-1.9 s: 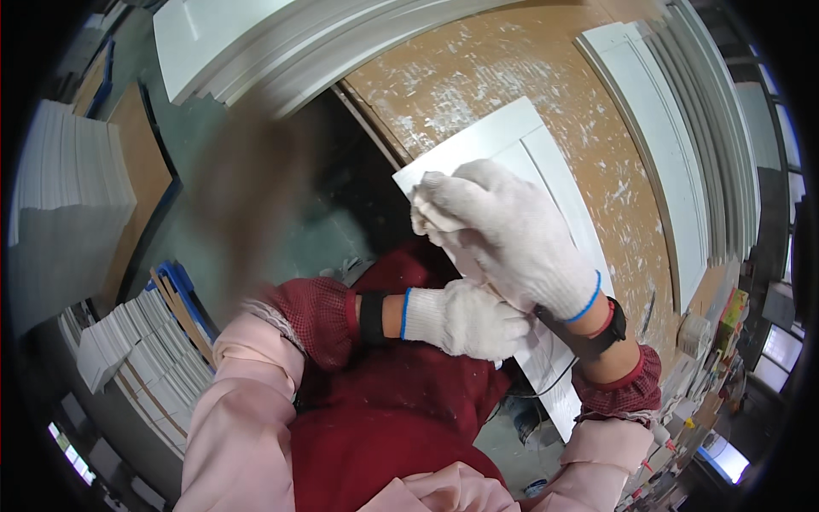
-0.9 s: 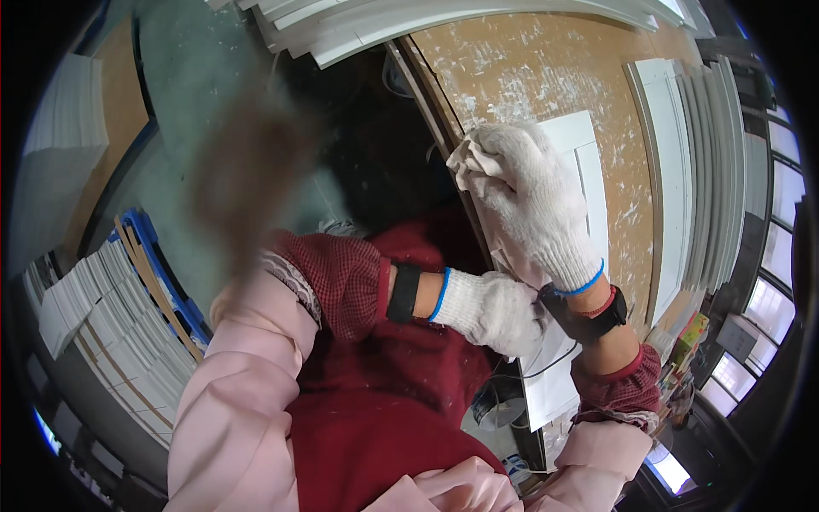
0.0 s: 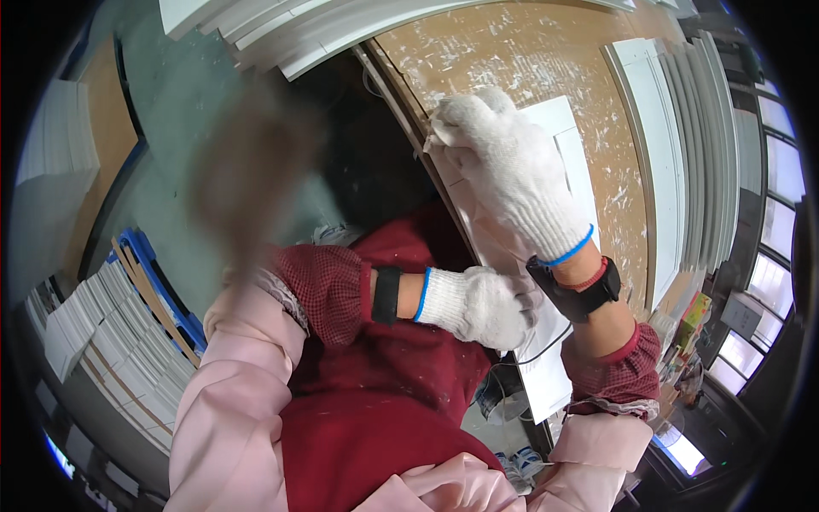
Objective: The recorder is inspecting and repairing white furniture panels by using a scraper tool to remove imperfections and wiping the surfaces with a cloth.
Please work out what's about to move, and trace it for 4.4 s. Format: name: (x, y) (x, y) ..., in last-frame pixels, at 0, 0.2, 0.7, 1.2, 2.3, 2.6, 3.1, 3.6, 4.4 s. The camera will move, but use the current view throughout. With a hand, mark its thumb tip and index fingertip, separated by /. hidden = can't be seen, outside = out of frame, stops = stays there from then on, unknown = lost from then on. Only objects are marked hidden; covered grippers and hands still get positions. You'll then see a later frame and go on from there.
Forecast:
white panel with two holes: (550, 288) (542, 289) (538, 293) (546, 305) (518, 313) (554, 323) (648, 6) outside outside
beige cloth: (463, 173) (464, 175) (529, 162) (641, 249) (641, 249) (641, 249) (641, 249) (641, 249) (645, 288)
small blue and white block: hidden hidden (496, 343) hidden (317, 121) (247, 125) (92, 167) (118, 63) hidden
left hand: (505, 327)/(522, 312) (510, 324)/(520, 313) (490, 328)/(501, 315) (411, 196)/(414, 186) (334, 142)/(350, 121) (325, 188)/(340, 153) (109, 147)/(128, 98) (145, 30)/(154, 25) (399, 60)/outside
right hand: (451, 145)/(452, 128) (444, 138)/(451, 126) (537, 103)/(542, 86) (606, 334)/(620, 313) (509, 375)/(511, 358) (539, 388)/(549, 366) (673, 107)/(663, 81) outside (613, 248)/(631, 235)

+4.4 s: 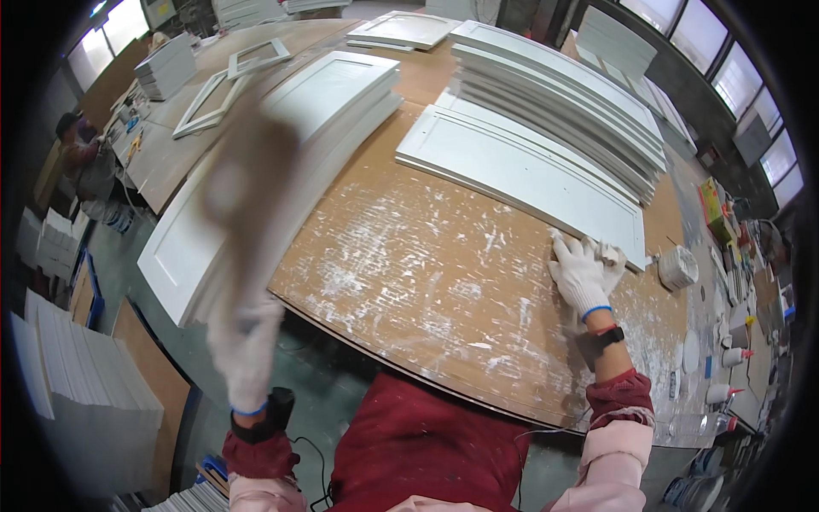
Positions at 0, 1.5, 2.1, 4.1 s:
white grooved panel: (537, 179) (503, 287) (498, 329) (471, 268)
beige cloth: (604, 262) (655, 338) stops
small blue and white block: hidden hidden (340, 297) (426, 58)
left hand: (259, 304)/(243, 276) (327, 248)/(317, 248) (368, 299)/(361, 275) (395, 302)/(385, 280)
right hand: (553, 266)/(559, 240) (616, 366)/(618, 367) (581, 392)/(593, 362) (422, 61)/(425, 53)

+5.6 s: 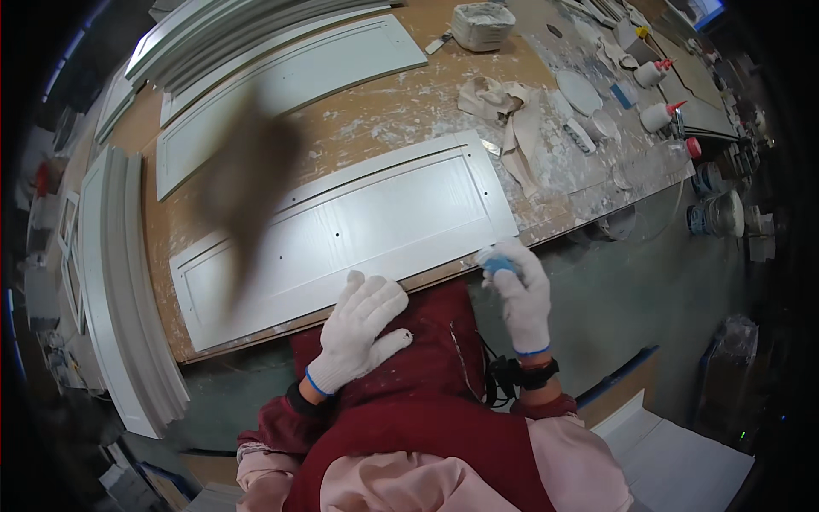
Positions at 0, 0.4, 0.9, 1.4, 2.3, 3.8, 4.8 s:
white grooved panel: (333, 237) (330, 238) (331, 238) (335, 243) (329, 260) (343, 230) (343, 230)
small blue and white block: (500, 266) (377, 259) (362, 313) (375, 305) (344, 330) (257, 318) (219, 349)
thin metal scraper blade: (490, 147) (490, 147) (493, 149) (493, 146) (473, 146) (336, 283) (369, 229)
left hand: (399, 332)/(396, 291) (372, 257)/(381, 241) (376, 315)/(373, 295) (363, 299)/(364, 285) (344, 321)/(336, 308) (270, 301)/(262, 291) (219, 332)/(206, 327)
right hand: (493, 271)/(496, 241) (416, 281)/(414, 236) (498, 159)/(486, 136) (494, 155)/(493, 145) (484, 154)/(480, 145) (358, 288)/(364, 288) (380, 253)/(382, 232)

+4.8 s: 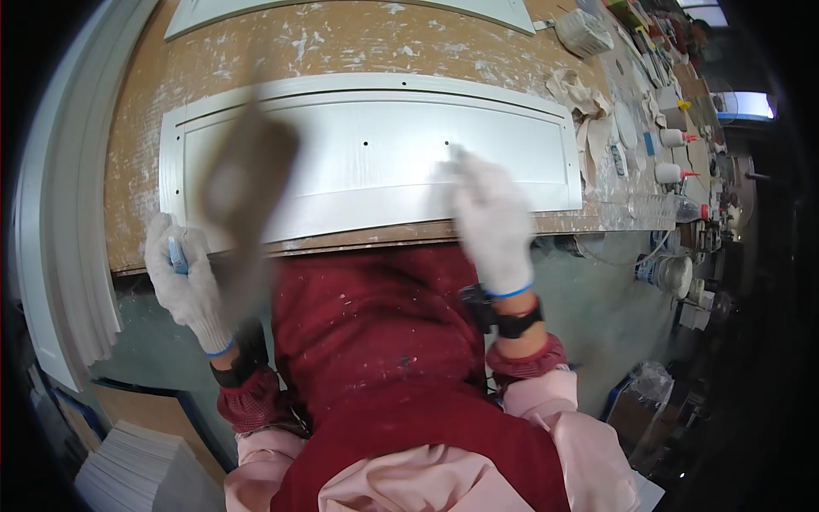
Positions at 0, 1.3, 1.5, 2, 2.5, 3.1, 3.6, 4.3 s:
white grooved panel: (390, 147) (406, 144) (407, 145) (409, 146) (408, 147) (406, 149) stops
small blue and white block: (178, 256) (178, 285) (184, 293) (328, 255) (337, 251) (349, 247) stops
thin metal scraper blade: (457, 154) (333, 211) (406, 208) (470, 199) (464, 205) (460, 212) (460, 202) (464, 208)
left hand: (185, 232)/(167, 222) (184, 253)/(174, 235) (192, 262)/(183, 246) (327, 240)/(321, 226) unknown
right hand: (452, 185)/(458, 164) (368, 227)/(355, 204) (412, 224)/(401, 200) (489, 209)/(472, 192) (478, 215)/(463, 201) (477, 217)/(462, 200) (475, 210)/(459, 191) (482, 217)/(461, 201)

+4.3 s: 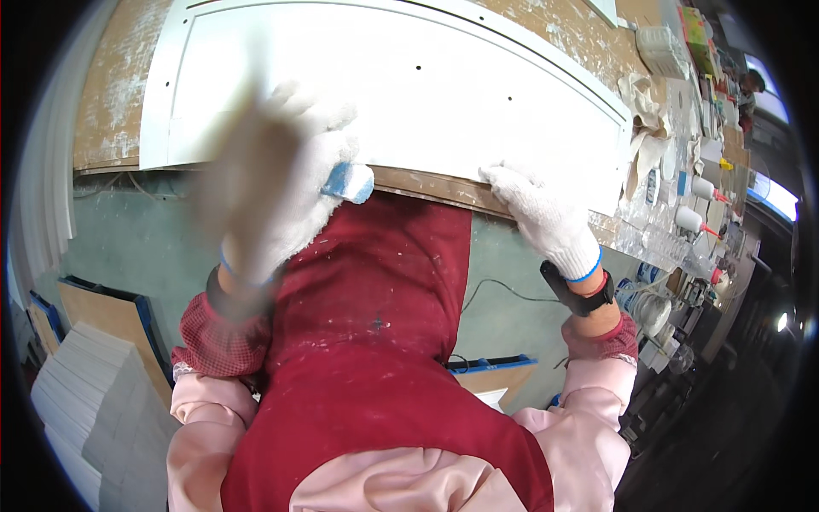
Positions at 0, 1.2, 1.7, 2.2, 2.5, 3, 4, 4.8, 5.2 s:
white grooved panel: (442, 84) (452, 87) (452, 85) (452, 87) (448, 85) (437, 77) (325, 86) (314, 73) (318, 69)
small blue and white block: (348, 183) (164, 192) (198, 177) (207, 175) (212, 174) (221, 172) (171, 178) (174, 172) (176, 167)
thin metal scraper blade: (486, 177) (355, 245) (503, 179) (494, 179) (489, 180) (511, 163) (214, 119) (204, 112) (197, 118)
left hand: (350, 165)/(354, 146) (172, 168)/(160, 148) (214, 151)/(208, 134) (240, 141)/(236, 121) (239, 143)/(234, 125) (220, 151)/(203, 135) (183, 157)/(160, 151) stops
right hand: (503, 193)/(486, 168) (388, 248)/(378, 235) (513, 191)/(503, 169) (495, 191)/(490, 173) (490, 196)/(484, 176) (501, 183)/(498, 161) (231, 143)/(217, 135) (223, 126)/(207, 114) (218, 133)/(203, 122)

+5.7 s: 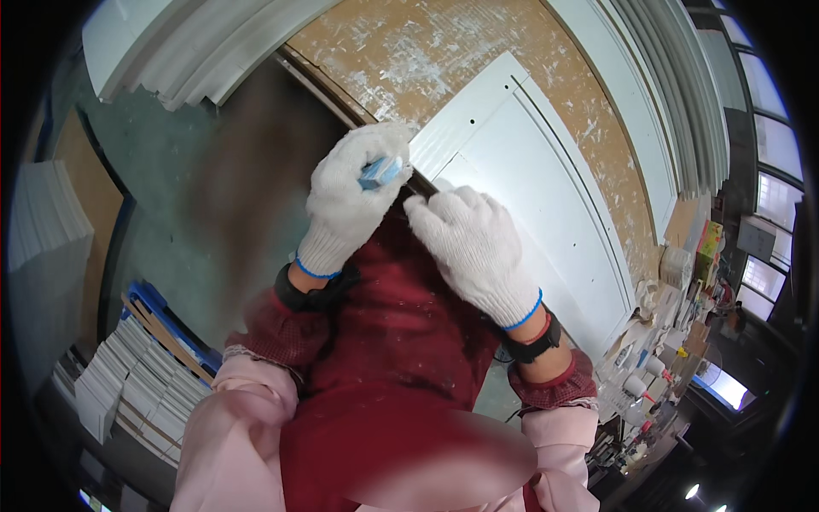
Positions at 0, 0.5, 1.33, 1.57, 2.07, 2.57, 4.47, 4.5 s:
white grooved panel: (563, 237) (565, 204) (547, 219) (551, 236) (558, 246) (542, 234) (526, 238) (526, 237)
small blue and white block: (380, 173) (495, 322) (496, 298) (490, 294) (474, 282) (447, 253) (438, 250) (438, 251)
thin metal scraper blade: hidden hidden (540, 80) (581, 154) (617, 258) (591, 221) hidden hidden
left hand: (400, 166)/(389, 155) (492, 305)/(500, 287) (489, 283)/(499, 266) (488, 273)/(503, 260) (473, 267)/(488, 260) (457, 239)/(461, 231) (452, 239)/(447, 225) (455, 240)/(447, 225)
right hand: (433, 226)/(425, 205) (442, 166)/(440, 159) (551, 89)/(544, 85) (534, 119)/(528, 118) (613, 262)/(613, 260) (593, 231)/(590, 230) (625, 305)/(625, 301) (624, 304)/(624, 299)

